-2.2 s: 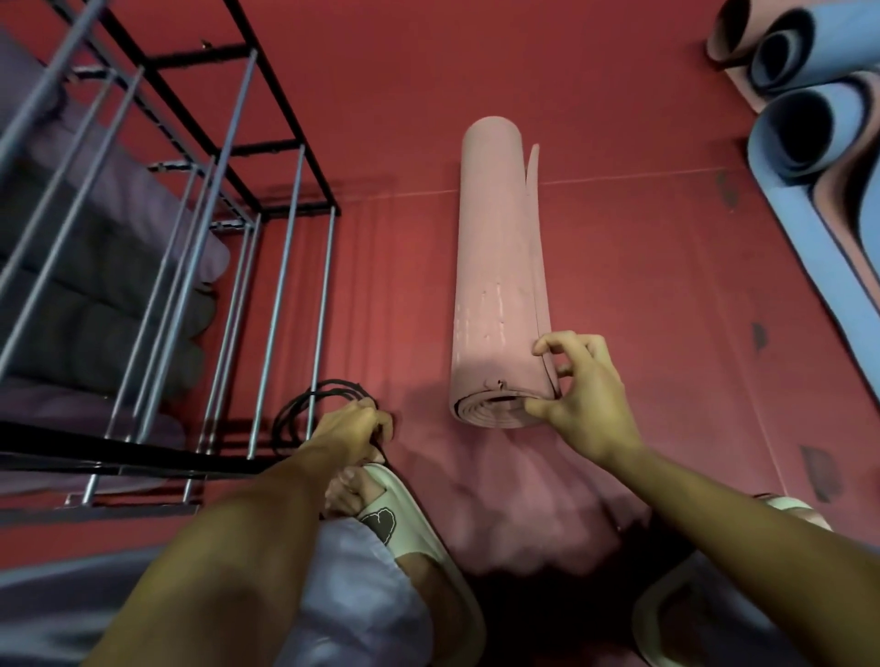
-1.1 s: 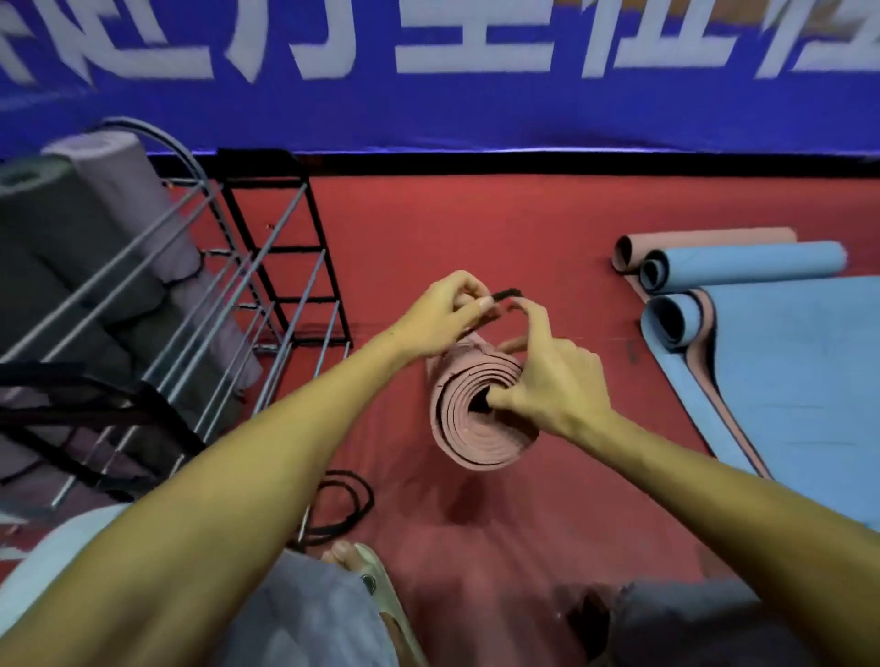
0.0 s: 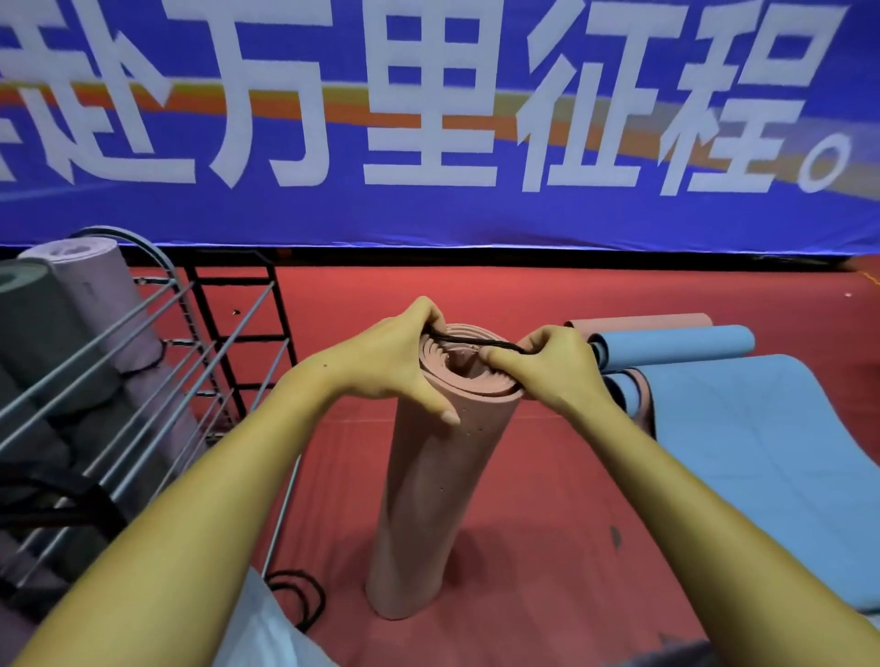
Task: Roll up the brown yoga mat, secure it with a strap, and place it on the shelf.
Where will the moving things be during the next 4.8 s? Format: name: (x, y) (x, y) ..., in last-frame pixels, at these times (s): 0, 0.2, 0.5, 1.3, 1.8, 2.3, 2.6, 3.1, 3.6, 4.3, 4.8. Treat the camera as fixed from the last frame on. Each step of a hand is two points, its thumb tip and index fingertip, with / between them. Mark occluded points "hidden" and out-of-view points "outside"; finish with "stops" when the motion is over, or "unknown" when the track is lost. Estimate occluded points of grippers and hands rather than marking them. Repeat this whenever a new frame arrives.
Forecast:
brown yoga mat: (437, 468) (434, 468) (420, 467) (420, 452) (413, 449) (413, 449) (413, 449) (413, 449) (413, 449) (380, 442) (361, 425)
black elastic loop strap: (474, 341) (469, 340) (437, 352) (428, 393) (423, 414) (432, 433) (428, 432) (413, 469) (405, 487) (387, 477) (133, 293)
left hand: (459, 424)/(444, 337) (459, 418)/(442, 339) (430, 422)/(408, 355) (428, 411)/(387, 402) (376, 376)/(385, 417) (384, 386)/(389, 384) (384, 391)/(383, 398) (377, 444)/(368, 451) (367, 475)/(370, 457) (378, 493)/(371, 452) (395, 485)/(373, 433)
right hand: (485, 351)/(522, 373) (491, 349)/(522, 364) (482, 354)/(495, 377) (470, 398)/(490, 404) (477, 410)/(472, 422) (488, 400)/(480, 393) (482, 403)/(476, 407) (468, 454)/(467, 458) (455, 467)/(458, 450) (427, 480)/(437, 441) (394, 481)/(429, 426)

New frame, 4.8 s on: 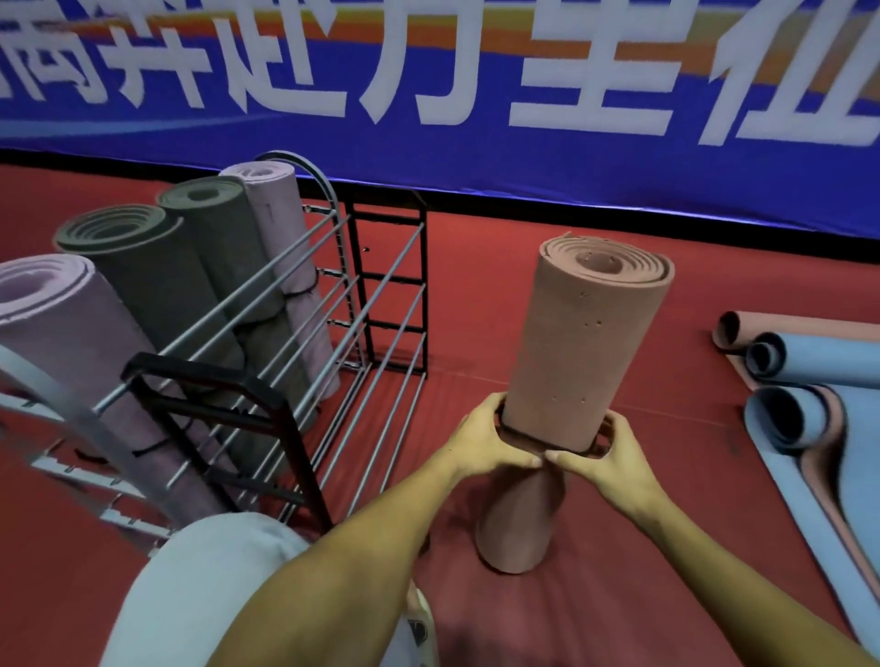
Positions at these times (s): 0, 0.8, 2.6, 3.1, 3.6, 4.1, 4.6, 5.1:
brown yoga mat: (557, 406) outside (314, 171) (339, 205) (363, 249) (381, 253) (370, 263) (372, 270)
left hand: (538, 463)/(515, 400) (519, 161)/(456, 35) (345, 215)/(297, 172) unknown
right hand: (548, 462)/(583, 409) (547, 125)/(654, 25) (316, 150)/(378, 100) (344, 146)/(398, 85) (358, 217)/(398, 166) (383, 217)/(413, 195) (368, 236)/(399, 212) (381, 236)/(410, 216)

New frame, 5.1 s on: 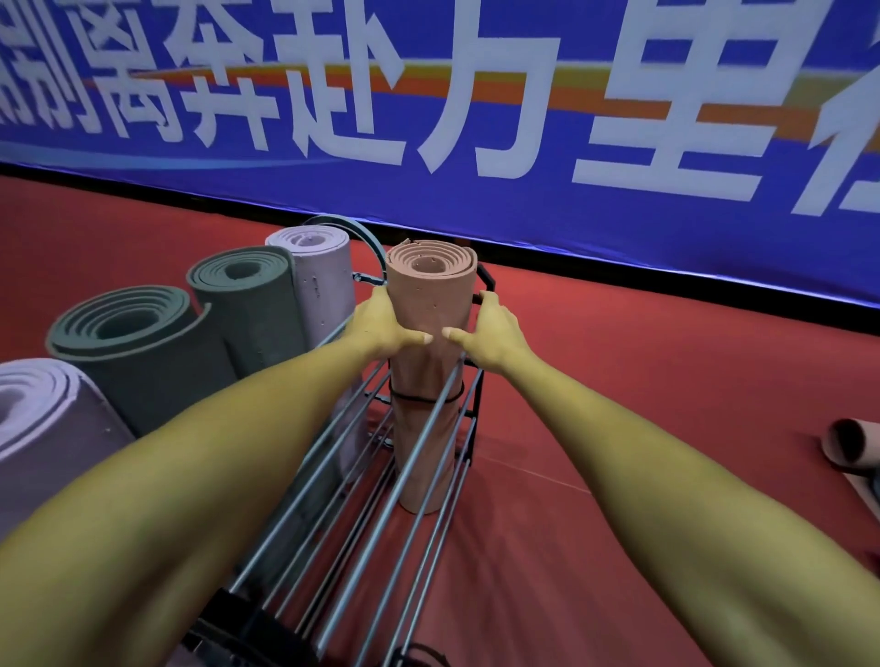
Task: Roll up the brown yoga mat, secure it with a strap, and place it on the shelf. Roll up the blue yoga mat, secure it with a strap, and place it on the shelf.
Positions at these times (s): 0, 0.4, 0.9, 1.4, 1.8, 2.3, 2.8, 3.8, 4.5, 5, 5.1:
brown yoga mat: (426, 369) (427, 372) (417, 473) stops
left hand: (434, 340)/(395, 299) (420, 309)/(400, 248) (428, 322)/(415, 283) outside/(876, 548) outside outside outside outside (819, 576)/(807, 557) (679, 600)/(673, 600) (691, 579)/(683, 581)
right hand: (441, 330)/(477, 304) (454, 334)/(498, 293) (502, 351)/(538, 309) outside outside outside outside outside outside outside outside

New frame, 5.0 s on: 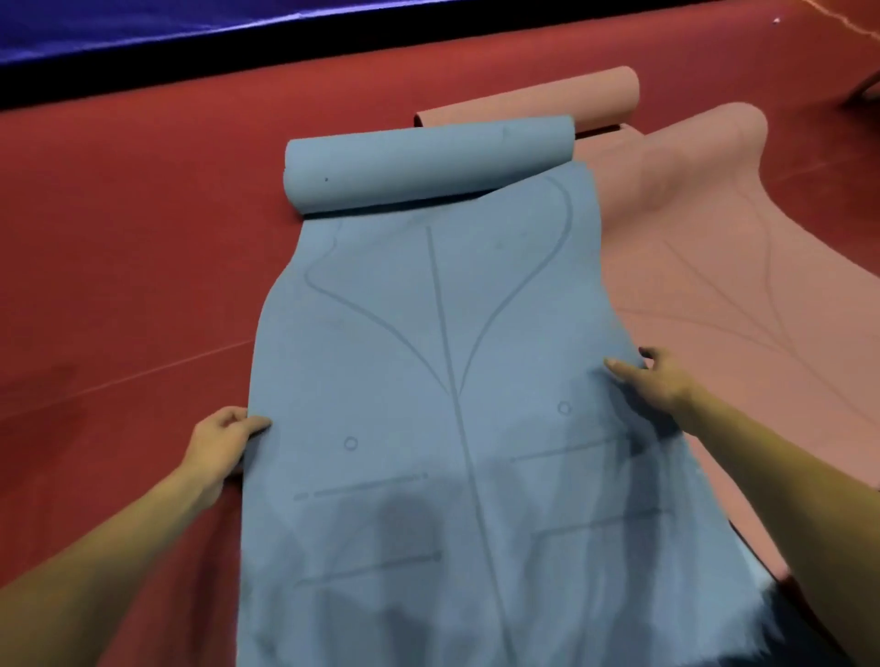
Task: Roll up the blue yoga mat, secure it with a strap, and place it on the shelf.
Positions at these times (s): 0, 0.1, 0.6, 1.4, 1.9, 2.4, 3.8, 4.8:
blue yoga mat with line markings: (454, 399) (419, 395) (237, 385) (200, 399) (226, 398) (225, 395) hidden outside
left hand: (269, 422)/(262, 428) (267, 393)/(265, 399) (96, 407)/(93, 401) (126, 420)/(116, 438) (111, 448)/(103, 447) (97, 305)/(80, 295) outside outside
right hand: (606, 363)/(639, 355) (603, 370)/(620, 359) (467, 335)/(478, 308) (440, 336)/(483, 320) (297, 321)/(323, 264) (357, 338)/(351, 295) outside outside

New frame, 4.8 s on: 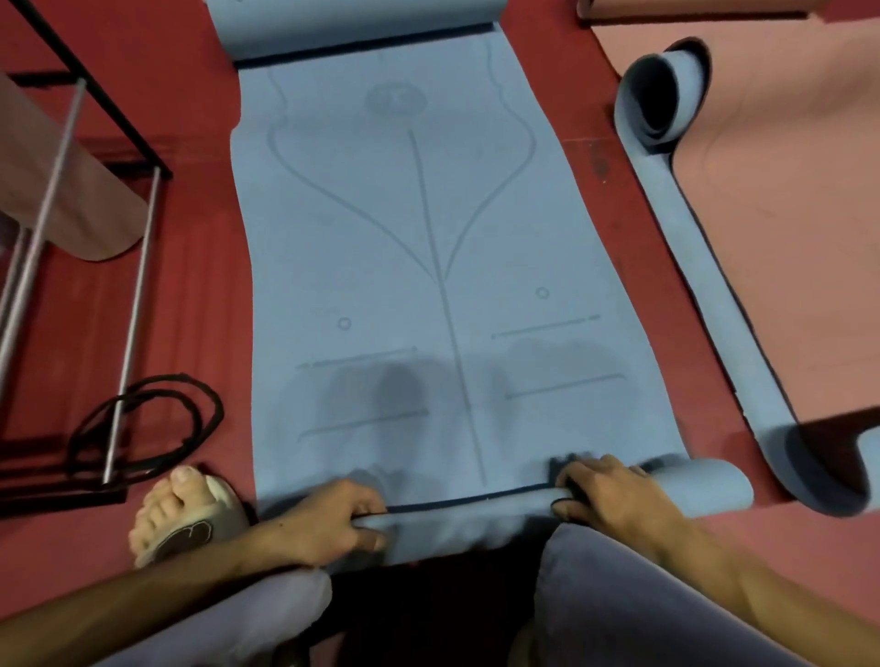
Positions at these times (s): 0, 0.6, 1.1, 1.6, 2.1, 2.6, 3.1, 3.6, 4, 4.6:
left hand: (386, 543)/(381, 537) (396, 524)/(386, 528) (397, 521)/(363, 540) (394, 529)/(368, 509) (397, 551)/(382, 525) (390, 531)/(381, 515) (389, 516)/(379, 483) (385, 509)/(392, 492) (389, 522)/(393, 481) (382, 475)/(369, 455)
right hand: (553, 500)/(563, 486) (554, 496)/(559, 494) (581, 492)/(588, 490) (571, 493)/(581, 473) (583, 520)/(580, 492) (584, 489)/(567, 461) (572, 474)/(570, 448) (572, 460)/(576, 447) (575, 491)/(571, 442) (568, 448)/(574, 422)

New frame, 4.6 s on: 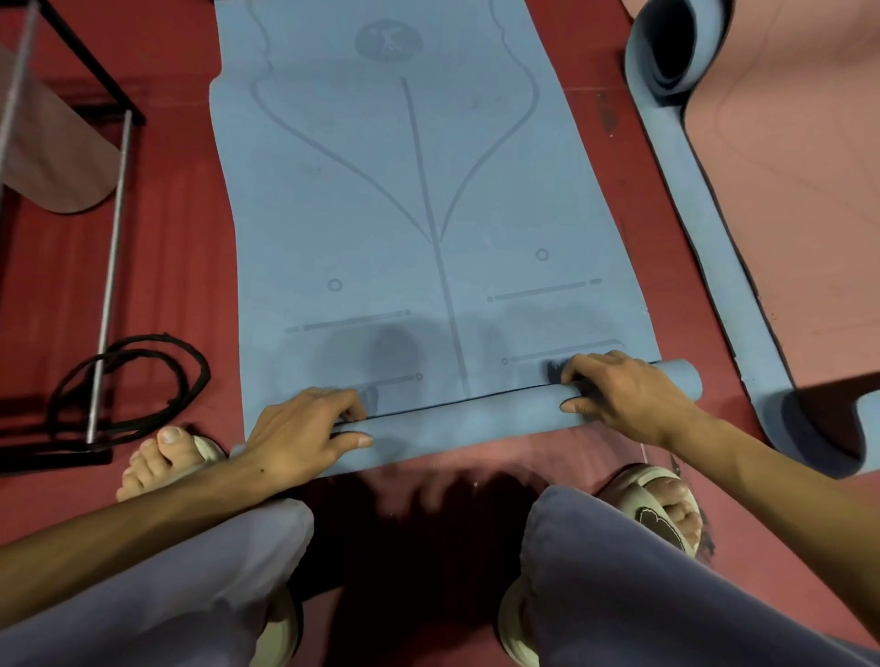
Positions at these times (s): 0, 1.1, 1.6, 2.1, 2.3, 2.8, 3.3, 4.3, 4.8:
blue yoga mat with line markings: (435, 245) (427, 236) (423, 242) (422, 239) (422, 240) (420, 227) (418, 221) (418, 211) (415, 207)
left hand: (374, 435)/(361, 416) (352, 424)/(354, 389) (340, 429)/(347, 416) (343, 412)/(347, 376) (341, 405)/(356, 382) (339, 396)/(355, 380) (352, 410)/(355, 363) (345, 366)/(342, 348) (339, 351)/(343, 342)
right hand: (564, 410)/(570, 384) (563, 388)/(554, 360) (553, 390)/(556, 368) (550, 367)/(547, 354) (546, 367)/(550, 351) (540, 397)/(548, 351) (539, 371)/(544, 347) (534, 335)/(549, 334) (523, 346)/(543, 328)

